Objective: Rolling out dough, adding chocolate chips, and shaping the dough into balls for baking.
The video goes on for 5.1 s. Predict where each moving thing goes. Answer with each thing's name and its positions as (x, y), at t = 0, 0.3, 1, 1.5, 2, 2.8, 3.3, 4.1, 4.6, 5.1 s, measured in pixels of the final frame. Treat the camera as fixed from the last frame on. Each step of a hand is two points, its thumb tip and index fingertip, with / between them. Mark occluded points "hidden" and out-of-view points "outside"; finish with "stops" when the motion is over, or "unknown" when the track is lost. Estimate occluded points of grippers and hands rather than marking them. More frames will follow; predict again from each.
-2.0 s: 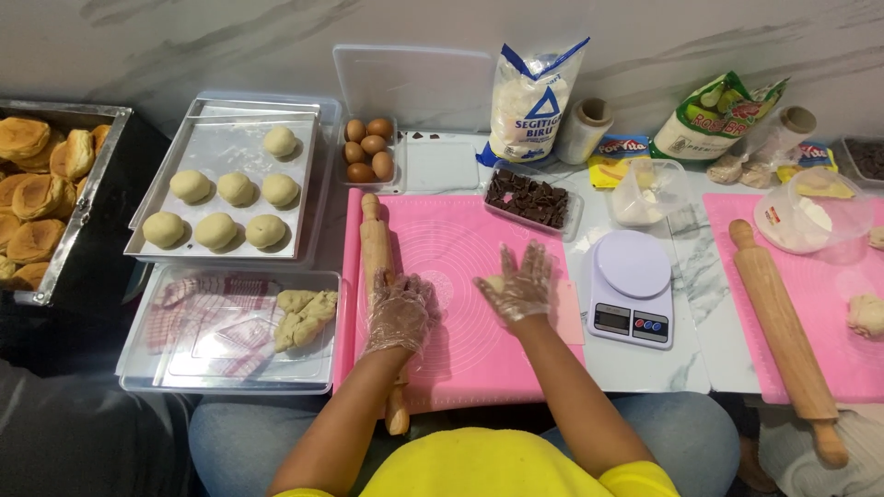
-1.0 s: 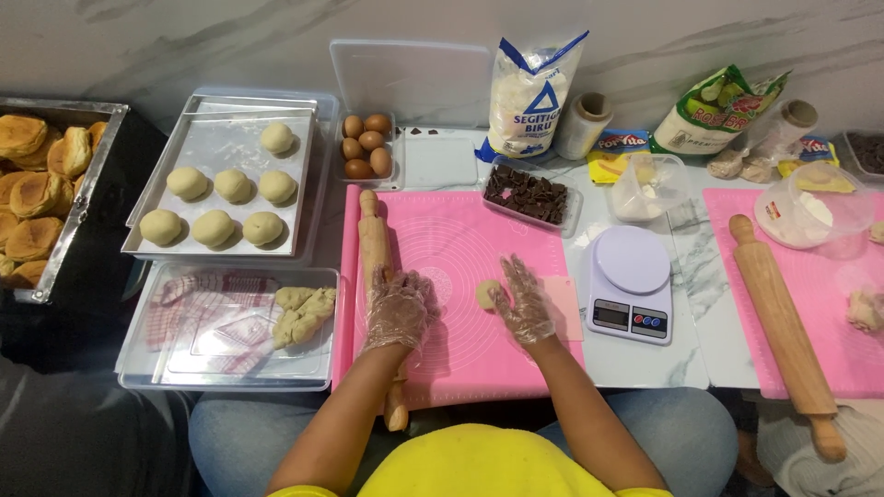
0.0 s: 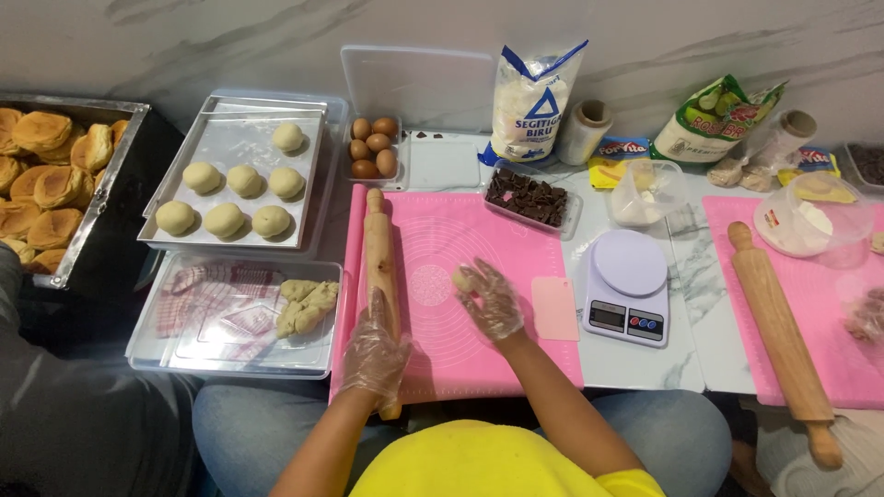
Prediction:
wooden rolling pin: (381, 293) (388, 285) (470, 275) (471, 268) (467, 270) (465, 275) (468, 274) (468, 258) (466, 259) (466, 275)
left hand: (413, 333)/(368, 294) (400, 344)/(362, 295) (410, 300)/(428, 253) (427, 291)/(436, 254) (436, 264)/(426, 259) (426, 272)/(421, 262) (432, 256)/(424, 254) (419, 221)/(410, 225) (433, 221)/(425, 226) (444, 250)/(435, 234)
right hand: (454, 293)/(458, 267) (495, 298)/(501, 276) (528, 290)/(532, 258) (522, 295)/(529, 262) (500, 249)/(520, 265) (517, 262)/(534, 275) (515, 254)/(531, 269) (521, 225)/(529, 239) (506, 230)/(517, 245) (512, 262)/(509, 254)

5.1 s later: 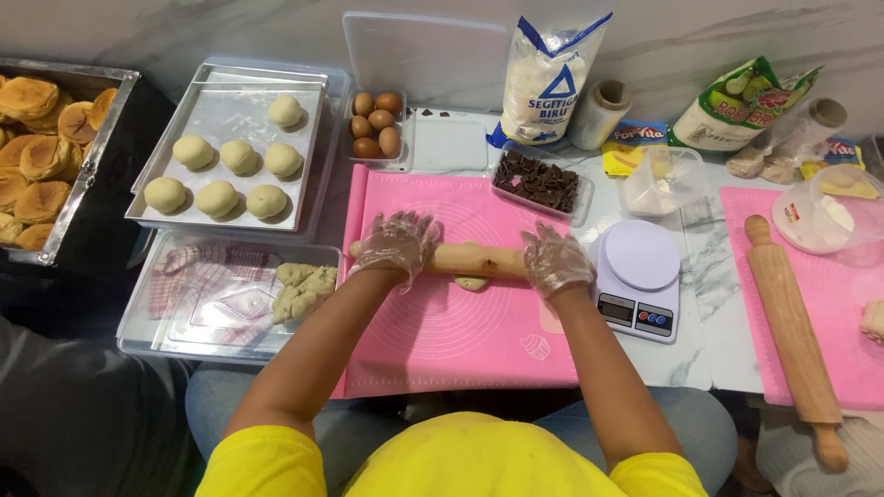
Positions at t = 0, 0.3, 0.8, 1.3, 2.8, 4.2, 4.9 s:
wooden rolling pin: (471, 260) (472, 268) (470, 276) (469, 289) (470, 270) (471, 233) (468, 251)
left hand: (449, 233)/(439, 216) (436, 250)/(432, 221) (434, 279)/(432, 251) (430, 303)/(432, 271) (440, 272)/(436, 232) (449, 175)/(431, 152) (443, 226)/(432, 193)
right hand: (520, 247)/(516, 239) (533, 262)/(530, 249) (525, 286)/(531, 265) (524, 317)/(534, 283) (521, 275)/(531, 242) (514, 191)/(525, 171) (506, 238)/(517, 211)

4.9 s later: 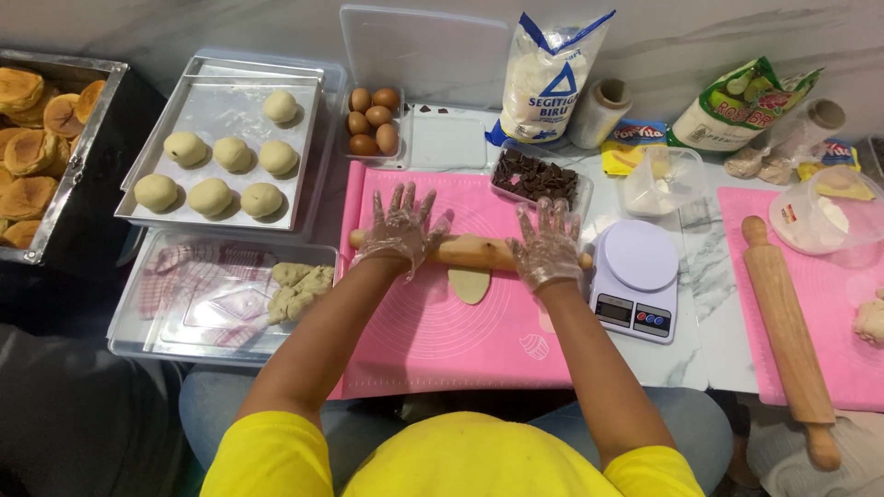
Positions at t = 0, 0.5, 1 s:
wooden rolling pin: (470, 251) (470, 270) (469, 293)
left hand: (445, 226)/(434, 192) (445, 284)/(432, 233) (442, 335)/(431, 280)
right hand: (508, 239)/(519, 210) (505, 296)/(517, 250) (497, 340)/(521, 294)

